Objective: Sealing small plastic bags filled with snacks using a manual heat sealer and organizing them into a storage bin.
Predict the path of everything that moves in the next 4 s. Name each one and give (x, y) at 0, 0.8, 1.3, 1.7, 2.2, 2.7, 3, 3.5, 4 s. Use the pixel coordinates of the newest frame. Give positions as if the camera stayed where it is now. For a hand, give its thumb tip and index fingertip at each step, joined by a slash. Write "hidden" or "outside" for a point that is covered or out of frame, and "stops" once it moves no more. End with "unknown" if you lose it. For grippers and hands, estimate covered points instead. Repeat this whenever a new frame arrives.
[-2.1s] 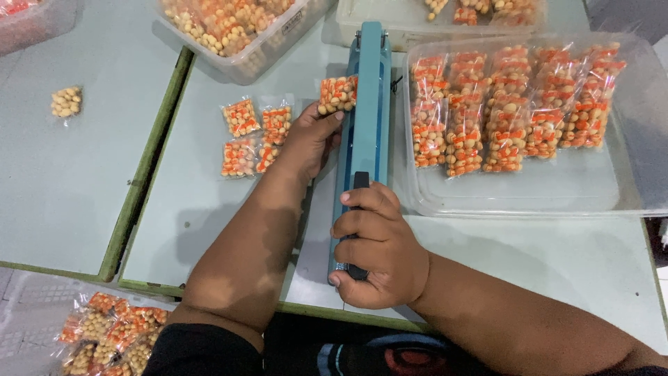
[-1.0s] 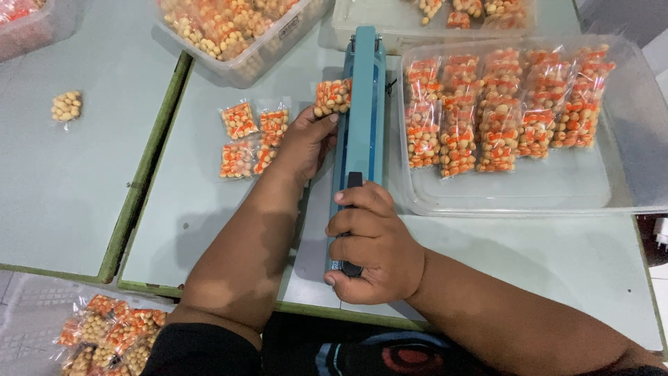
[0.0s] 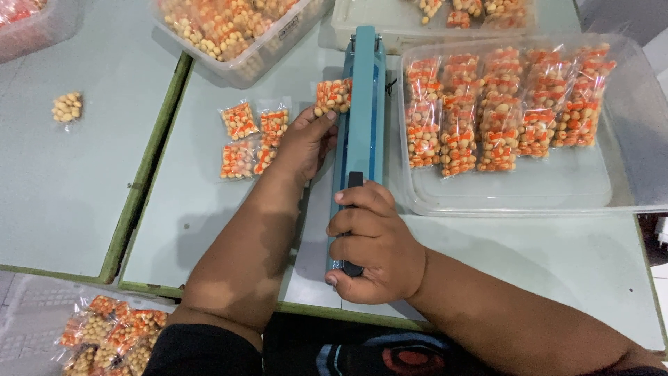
teal heat sealer lever arm with black handle: (358, 149) (359, 150) (344, 138) (355, 140) stops
left hand: (339, 110)/(337, 105) (329, 104)/(331, 101) (326, 103)/(331, 98) (325, 104)/(333, 102) (324, 104)/(333, 102) (324, 105)/(330, 99) stops
right hand: (323, 277)/(335, 261) (318, 270)/(335, 261) (333, 174)/(306, 179) (389, 72)/(394, 85) (372, 72)/(374, 83) (371, 78)/(369, 91) (375, 75)/(371, 90) (376, 73)/(376, 90) (373, 80)/(374, 93)

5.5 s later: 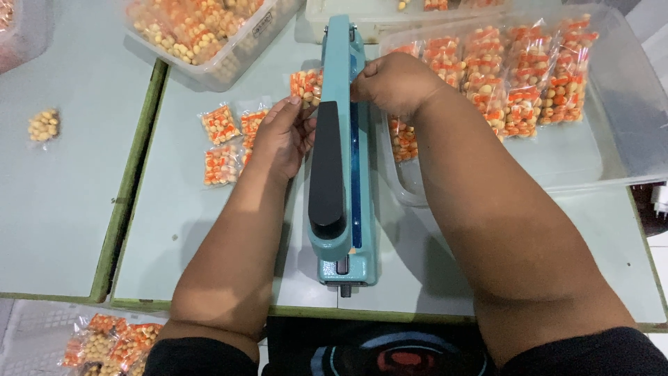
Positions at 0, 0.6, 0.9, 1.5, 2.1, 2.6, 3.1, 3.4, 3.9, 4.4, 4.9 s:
small clear snack bag with orange print: (307, 87) (369, 111) (430, 140) (386, 207) (276, 156) hidden hidden hidden hidden (238, 157) (238, 157)
small clear snack bag with orange print: (482, 96) (482, 96) (482, 96) (482, 96) (482, 96) (482, 96) (485, 95) (489, 93) (493, 86) (454, 140) (370, 197)
left hand: (297, 96)/(303, 96) (318, 123)/(325, 109) (321, 124)/(325, 110) (353, 203)/(361, 168) (285, 160)/(283, 150) (252, 140)/(241, 133) (289, 137)/(284, 127) (299, 142)/(296, 136) (308, 142)/(304, 140) (349, 159)/(345, 159) (380, 205)/(383, 180)
right hand: (347, 95)/(359, 101) (387, 94)/(401, 99) (450, 117)/(467, 139) (402, 193)/(398, 201) (536, 78)/(533, 76) (496, 96)/(507, 54) (507, 87)/(504, 85) (535, 71)/(533, 74) (554, 53)/(546, 56) (512, 95)/(508, 99) (396, 182)/(395, 185)

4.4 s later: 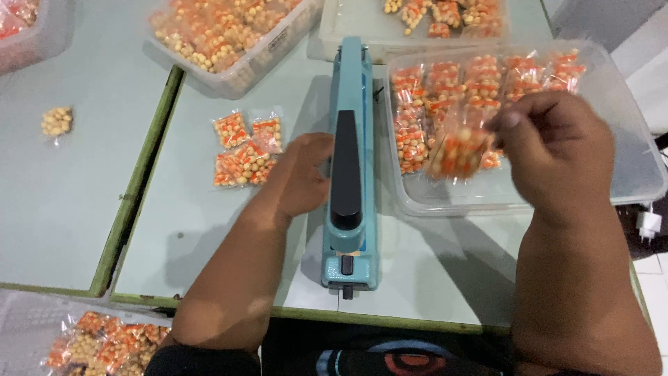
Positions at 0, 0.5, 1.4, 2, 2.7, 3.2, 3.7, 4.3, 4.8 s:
small clear snack bag with orange print: (459, 150) (383, 199) (381, 219) (351, 177) (329, 145) (334, 118) (336, 112) (339, 104) (333, 103)
left hand: (359, 166)/(354, 166) (386, 210)/(389, 187) (366, 207)/(377, 198) (378, 207)/(375, 197) (315, 122)/(311, 115) (322, 112)/(306, 98) (325, 110)/(318, 98) (328, 113)/(322, 98) (329, 115)/(321, 97)
right hand: (509, 116)/(506, 119) (403, 188)/(402, 191) (384, 210)/(384, 199) (382, 206)/(385, 175) (372, 113)/(369, 113) (386, 91)/(382, 88) (388, 83)/(392, 81) (395, 78)/(402, 77) (385, 92)/(389, 92)

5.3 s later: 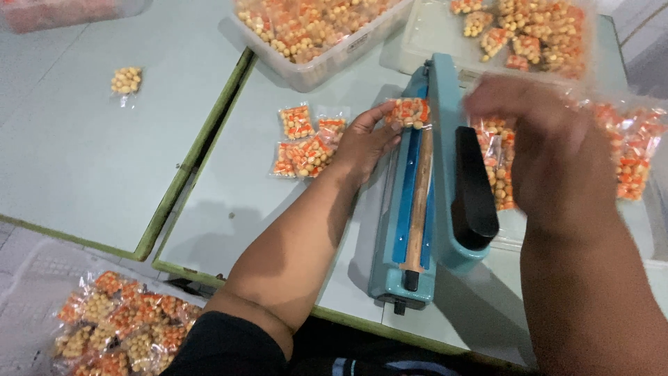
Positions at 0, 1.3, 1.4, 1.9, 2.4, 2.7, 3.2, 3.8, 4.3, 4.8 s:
teal heat sealer lever arm with black handle: (455, 157) (430, 174) stops
right hand: (583, 126)/(475, 111) (401, 307)/(403, 247) (402, 307)/(404, 248) (407, 310)/(405, 248) stops

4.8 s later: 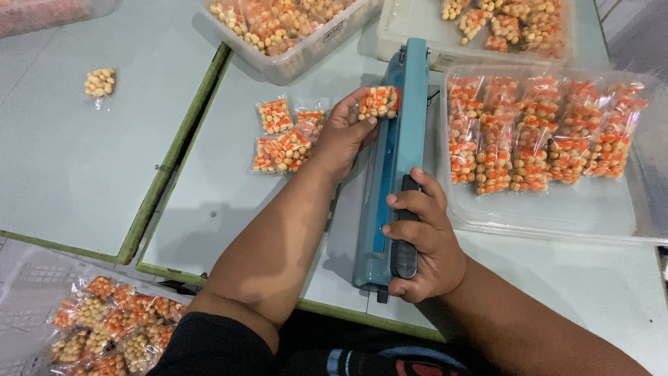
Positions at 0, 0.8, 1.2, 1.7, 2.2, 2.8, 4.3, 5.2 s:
teal heat sealer lever arm with black handle: (409, 162) (409, 162) (409, 162) (409, 161) (410, 161) (409, 161) (436, 142) (436, 142)
right hand: (388, 301)/(383, 236) (390, 301)/(383, 236) (389, 302)/(382, 236) (389, 302)/(383, 237) (389, 302)/(383, 237) (388, 302)/(383, 236) (439, 92)/(439, 92) (434, 83)/(436, 85)

